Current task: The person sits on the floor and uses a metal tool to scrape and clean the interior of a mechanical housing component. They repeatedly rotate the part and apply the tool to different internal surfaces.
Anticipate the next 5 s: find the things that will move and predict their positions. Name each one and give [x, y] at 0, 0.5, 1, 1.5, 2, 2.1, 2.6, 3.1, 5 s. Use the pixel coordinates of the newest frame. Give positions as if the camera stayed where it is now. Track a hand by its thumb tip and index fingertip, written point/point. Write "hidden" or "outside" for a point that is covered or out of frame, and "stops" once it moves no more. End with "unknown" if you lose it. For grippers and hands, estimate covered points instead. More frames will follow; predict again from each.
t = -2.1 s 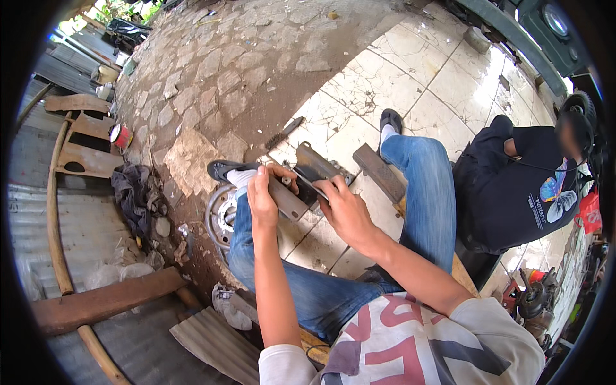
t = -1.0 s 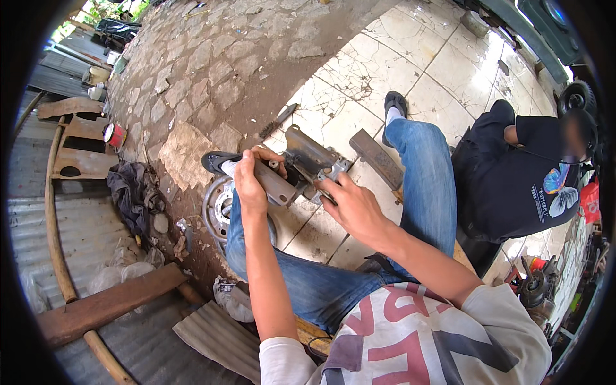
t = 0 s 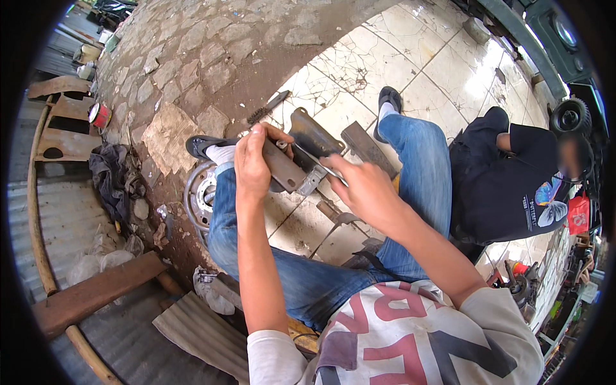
metal gear housing with brackets and shaft: [299, 156] [294, 157] [298, 157] [299, 157] [290, 155] [301, 159] [292, 149] [301, 155] [283, 149]
small wire brush with metal handle: [321, 165] [333, 176] [329, 173] [316, 168] [324, 179] [317, 169] [324, 177] stops
left hand: [256, 124]/[287, 139] [242, 121]/[278, 135] [254, 128]/[284, 142] [254, 126]/[282, 141] [248, 125]/[271, 140] [273, 131]/[289, 145] [256, 123]/[274, 134] [265, 124]/[284, 137] [236, 118]/[267, 134]
right hand: [333, 181]/[329, 165] [345, 192]/[343, 178] [342, 190]/[337, 174] [325, 184]/[323, 166] [334, 197]/[329, 178] [323, 183]/[318, 165] [334, 195]/[330, 178] [338, 191]/[332, 174] [340, 196]/[336, 181]

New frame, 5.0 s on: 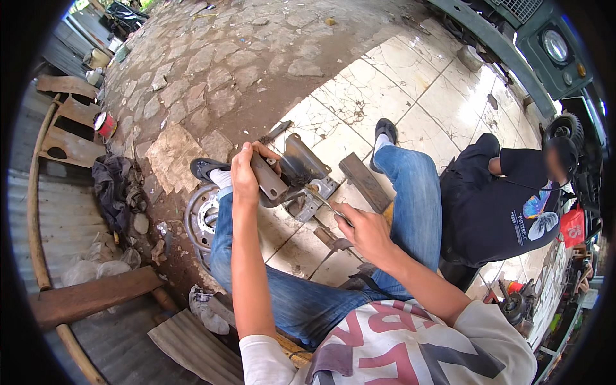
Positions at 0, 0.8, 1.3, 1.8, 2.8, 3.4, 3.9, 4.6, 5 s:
metal gear housing with brackets and shaft: [290, 175] [298, 175] [303, 177] [277, 181] [317, 177] [316, 180] [308, 181] [302, 181] [316, 181]
small wire brush with metal handle: [327, 204] [322, 201] [321, 196] [325, 202] [338, 199] [327, 185] [324, 200] [322, 200] [325, 189]
left hand: [248, 144]/[275, 160] [261, 147]/[269, 160] [262, 153]/[271, 163] [223, 177]/[237, 179] [294, 147]/[300, 165] [285, 150]/[294, 167] [278, 152]/[291, 171] [271, 152]/[285, 171] [284, 147]/[297, 166]
right hand: [339, 220]/[336, 206] [331, 216]/[328, 204] [328, 207]/[330, 200] [328, 209]/[329, 201] [347, 213]/[343, 196] [335, 203]/[328, 186] [333, 213]/[326, 199] [332, 214]/[324, 199] [336, 209]/[328, 194]

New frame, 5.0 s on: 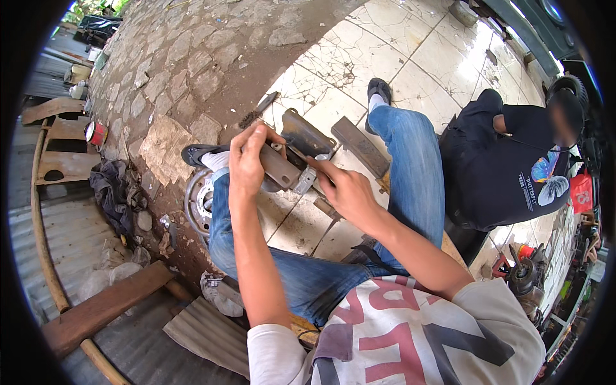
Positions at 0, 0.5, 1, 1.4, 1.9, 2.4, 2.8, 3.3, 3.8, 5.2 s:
metal gear housing with brackets and shaft: [295, 156] [282, 152] [294, 160] [285, 157] [292, 159] [300, 159] [304, 166] [289, 156] stops
small wire brush with metal handle: [310, 162] [320, 174] [317, 163] [324, 173] [319, 172] [314, 165] [302, 159] [310, 170] [306, 162] [298, 160]
left hand: [254, 124]/[273, 142] [244, 123]/[261, 140] [262, 130]/[276, 146] [253, 132]/[269, 147] [253, 130]/[271, 145] [263, 131]/[277, 146] [271, 144]/[287, 160] [253, 131]/[271, 149] [251, 129]/[269, 147] [257, 131]/[271, 150]
right hand: [325, 181]/[314, 166] [330, 187]/[319, 170] [332, 181]/[320, 164] [333, 186]/[322, 167] [330, 186]/[320, 169] [328, 183]/[318, 168] [319, 178]/[308, 159] [321, 185]/[311, 167] [318, 182]/[310, 165] [308, 175]/[300, 157]

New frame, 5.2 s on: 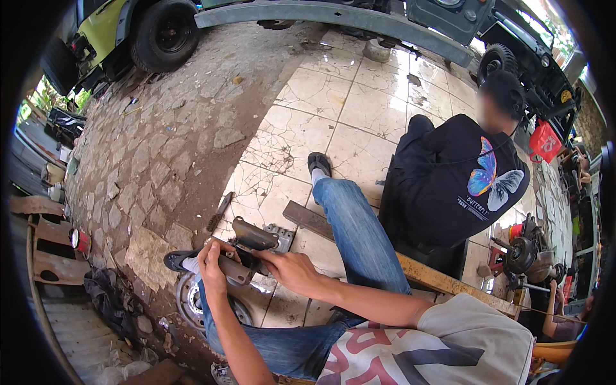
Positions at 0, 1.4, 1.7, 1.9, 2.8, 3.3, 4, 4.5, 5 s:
small wire brush with metal handle: [256, 253] [259, 254] [260, 253] [262, 259] [275, 265] [267, 257] [274, 261] [277, 261] [268, 257]
right hand: [267, 264]/[257, 250] [279, 268]/[269, 257] [276, 264]/[266, 255] [276, 268]/[265, 259] [287, 273]/[276, 263] [281, 268]/[272, 258] [289, 271]/[278, 261] [291, 272]/[279, 260] [281, 269]/[274, 260]

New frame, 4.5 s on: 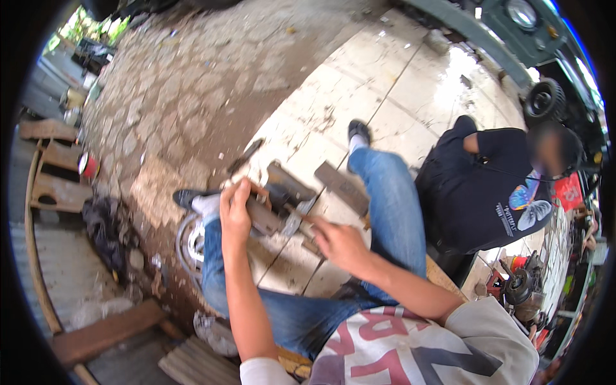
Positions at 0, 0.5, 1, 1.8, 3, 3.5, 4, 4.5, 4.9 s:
metal gear housing with brackets and shaft: [277, 202] [275, 199] [282, 199] [272, 202] [252, 217] [258, 215] stops
small wire brush with metal handle: [306, 218] [299, 212] [307, 211] [308, 220] [299, 230] [306, 236] [291, 240] [285, 232] [297, 233]
left hand: [244, 179]/[261, 193] [240, 176]/[258, 192] [244, 172]/[260, 188] [238, 174]/[257, 188] [200, 229]/[219, 225] [208, 219]/[228, 218] [209, 223]/[230, 222] [205, 218]/[220, 204] [234, 226]/[217, 210]
right hand: [318, 234]/[309, 218] [309, 228]/[304, 216] [312, 223]/[308, 212] [314, 227]/[309, 216] [314, 243]/[307, 229] [315, 248]/[306, 235] [308, 257]/[297, 242] [310, 248]/[294, 235] [312, 241]/[300, 229]

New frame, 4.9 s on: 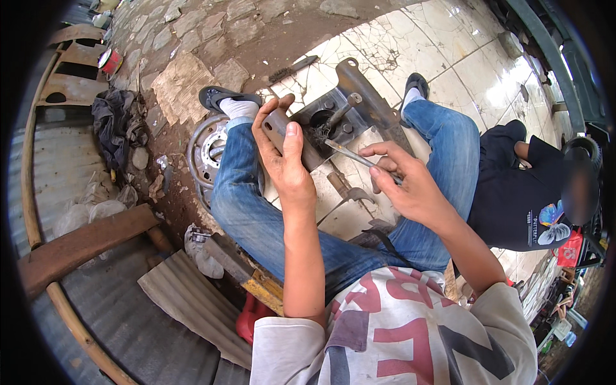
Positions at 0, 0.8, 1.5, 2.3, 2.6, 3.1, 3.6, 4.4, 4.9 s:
small wire brush with metal handle: [357, 158] [389, 147] [370, 148] [368, 152] [371, 171] [359, 162] [363, 163] [431, 153] [399, 90]
left hand: [291, 125]/[271, 101] [291, 122]/[277, 100] [286, 126]/[275, 104] [283, 129]/[273, 105] [282, 129]/[272, 105] [284, 128]/[274, 105] [278, 121]/[271, 96] [272, 120]/[259, 95] [242, 122]/[223, 94]
right hand: [373, 173]/[362, 154] [387, 151]/[379, 143] [333, 158]/[329, 152] [327, 156]/[325, 150] [330, 170]/[329, 163] [326, 159]/[323, 155] [330, 164]/[330, 158] [431, 147]/[404, 143] [383, 68]/[372, 56]

